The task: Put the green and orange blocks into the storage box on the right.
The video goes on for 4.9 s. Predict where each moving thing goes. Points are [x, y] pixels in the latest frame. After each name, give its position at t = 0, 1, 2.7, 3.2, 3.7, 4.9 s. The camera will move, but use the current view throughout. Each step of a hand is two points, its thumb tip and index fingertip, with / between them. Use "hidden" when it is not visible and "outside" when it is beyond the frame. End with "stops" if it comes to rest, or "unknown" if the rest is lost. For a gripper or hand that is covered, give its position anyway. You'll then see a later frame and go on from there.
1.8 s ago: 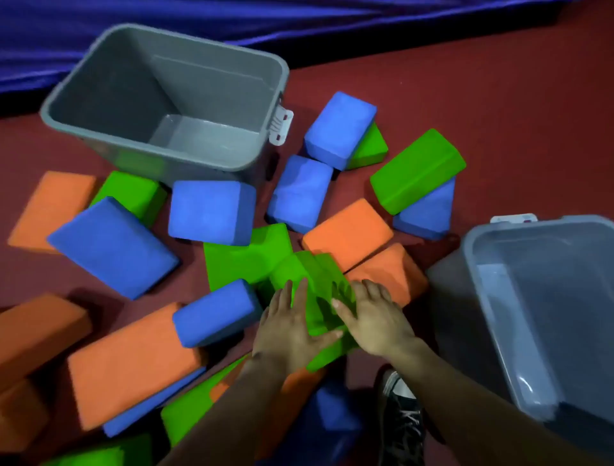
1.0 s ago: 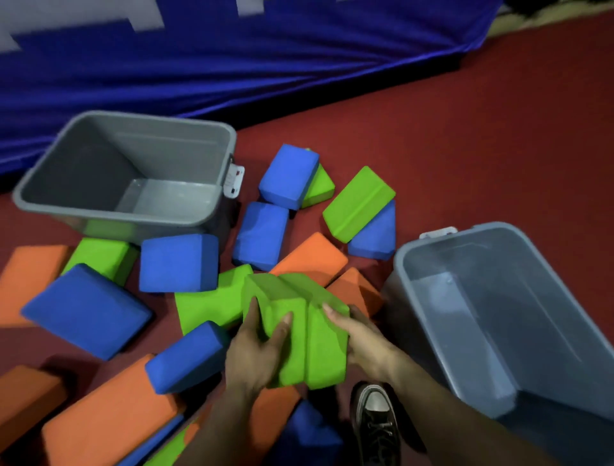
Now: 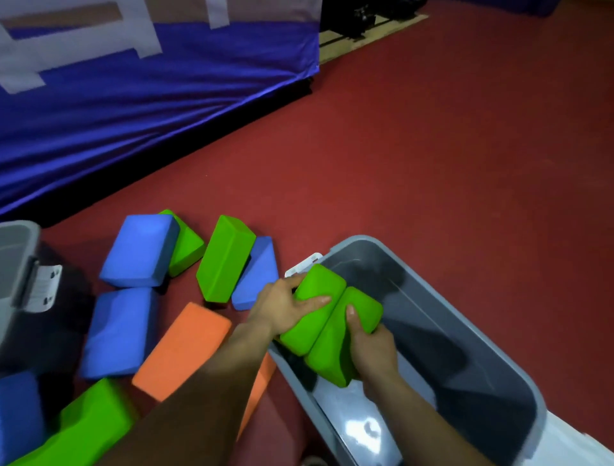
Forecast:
green foam block: [342, 334] [303, 347] [328, 341] stops
orange foam block: [182, 351] [182, 351] [131, 408] [150, 418] [173, 429] [402, 247]
orange foam block: [257, 389] [257, 389] [196, 417] outside [209, 448] [464, 280]
left hand: [332, 298]/[319, 283] [265, 340]/[251, 299] [130, 412]/[98, 395] unknown
right hand: [346, 301]/[346, 318] [297, 311]/[326, 317] [203, 406]/[228, 408] [216, 414]/[231, 425] [203, 399]/[218, 392] [484, 248]/[465, 264]

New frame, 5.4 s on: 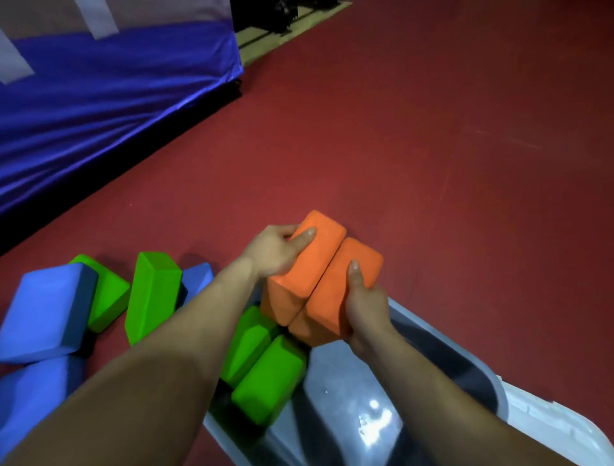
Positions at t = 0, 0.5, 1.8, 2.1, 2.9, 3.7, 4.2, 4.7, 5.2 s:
orange foam block: [304, 261] [303, 271] [300, 296] stops
orange foam block: [341, 288] [340, 299] [321, 328] [338, 310] [325, 321] stops
left hand: [318, 230]/[315, 233] [308, 242]/[309, 250] [288, 298]/[256, 271] [190, 366]/[160, 330] unknown
right hand: [353, 260]/[346, 274] [345, 272]/[342, 281] [321, 303]/[345, 300] [297, 322]/[330, 322] outside outside outside outside outside

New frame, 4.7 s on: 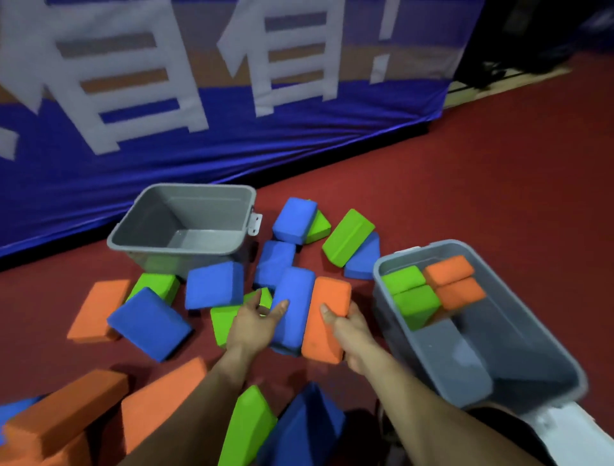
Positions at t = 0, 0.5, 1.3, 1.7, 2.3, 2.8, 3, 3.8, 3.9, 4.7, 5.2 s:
blue foam block: [292, 308] [463, 278] [460, 315] [436, 323] [427, 323] stops
orange foam block: [326, 319] [535, 298] [470, 335] [449, 341] stops
green foam block: [248, 428] [248, 428] [248, 428] [248, 428] [248, 428] [248, 428] [248, 428] [248, 428] [248, 428] [248, 428] [233, 429]
left hand: [286, 302]/[267, 295] [462, 267]/[448, 267] [459, 310]/[438, 310] [436, 316]/[411, 317] [452, 289]/[450, 265] [438, 289]/[440, 266] [440, 287]/[442, 267] [313, 265]/[300, 239] [283, 274]/[270, 248] [217, 365]/[199, 343] [212, 383]/[194, 351]
right hand: [317, 307]/[326, 301] [505, 278]/[506, 279] [472, 335]/[481, 352] [447, 341]/[454, 354] [473, 313]/[492, 327] [440, 283]/[454, 287] [448, 279]/[457, 286] [344, 251]/[360, 246] [318, 257]/[336, 250] [280, 332]/[297, 324] [249, 384]/[267, 385]

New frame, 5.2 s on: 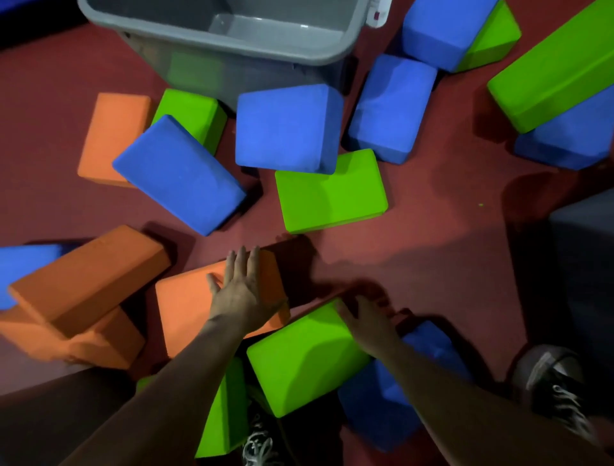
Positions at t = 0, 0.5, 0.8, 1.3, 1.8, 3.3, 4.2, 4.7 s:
orange foam block: [219, 303] [194, 311] [161, 310] [145, 317] [148, 317] hidden outside outside
green foam block: [309, 356] [294, 359] [279, 350] [268, 326] [275, 311] hidden outside outside
left hand: [283, 297]/[254, 242] [235, 317]/[211, 251] [166, 303]/[163, 252] [191, 318]/[110, 278] [157, 334]/[129, 317] unknown
right hand: [336, 305]/[356, 303] [305, 324]/[341, 322] [285, 314]/[329, 296] [268, 290]/[310, 265] [289, 281]/[299, 302] unknown

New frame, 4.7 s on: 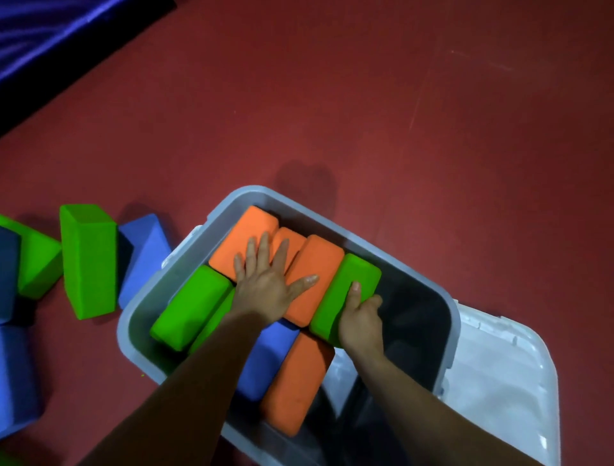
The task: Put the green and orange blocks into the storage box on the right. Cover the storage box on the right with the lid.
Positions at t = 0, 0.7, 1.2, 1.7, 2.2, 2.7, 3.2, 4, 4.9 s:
white plastic lid: [501, 380] [501, 380] [501, 380] [501, 380] [501, 380] [501, 380] [474, 428] outside hidden
left hand: [315, 275]/[285, 238] [304, 273]/[271, 235] [262, 307]/[226, 260] [337, 460]/[271, 321] outside/[557, 423] outside/[452, 416] [459, 453]/[402, 401] outside unknown
right hand: [356, 280]/[360, 299] [326, 277]/[365, 286] [345, 296]/[378, 295] [526, 404]/[531, 382] outside outside outside outside unknown

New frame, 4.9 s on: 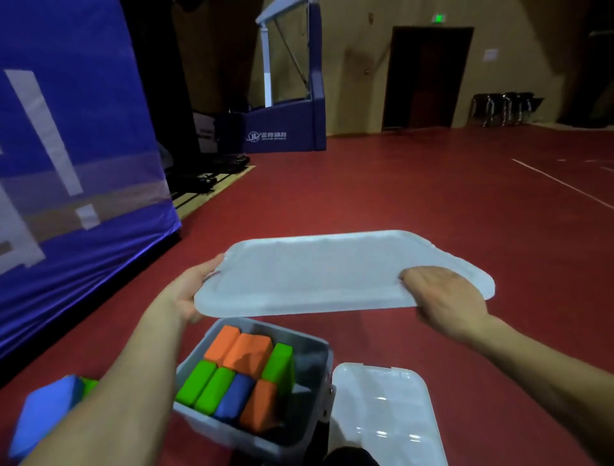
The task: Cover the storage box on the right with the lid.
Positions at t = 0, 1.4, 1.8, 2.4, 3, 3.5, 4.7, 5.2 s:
white plastic lid: [341, 274] [256, 350] [256, 365] [249, 373] [233, 375] [166, 435] [171, 419] [231, 363]
left hand: [227, 256]/[244, 266] [188, 339]/[193, 339] [198, 357]/[196, 351] [190, 359]/[188, 355] [170, 375]/[157, 386] outside [81, 461]/outside [187, 377]/[171, 383]
right hand: [426, 305]/[413, 289] [333, 344]/[333, 366] [312, 374]/[328, 392] [311, 395]/[326, 396] [293, 367]/[300, 388] [234, 381]/[257, 383] [239, 372]/[250, 368] unknown

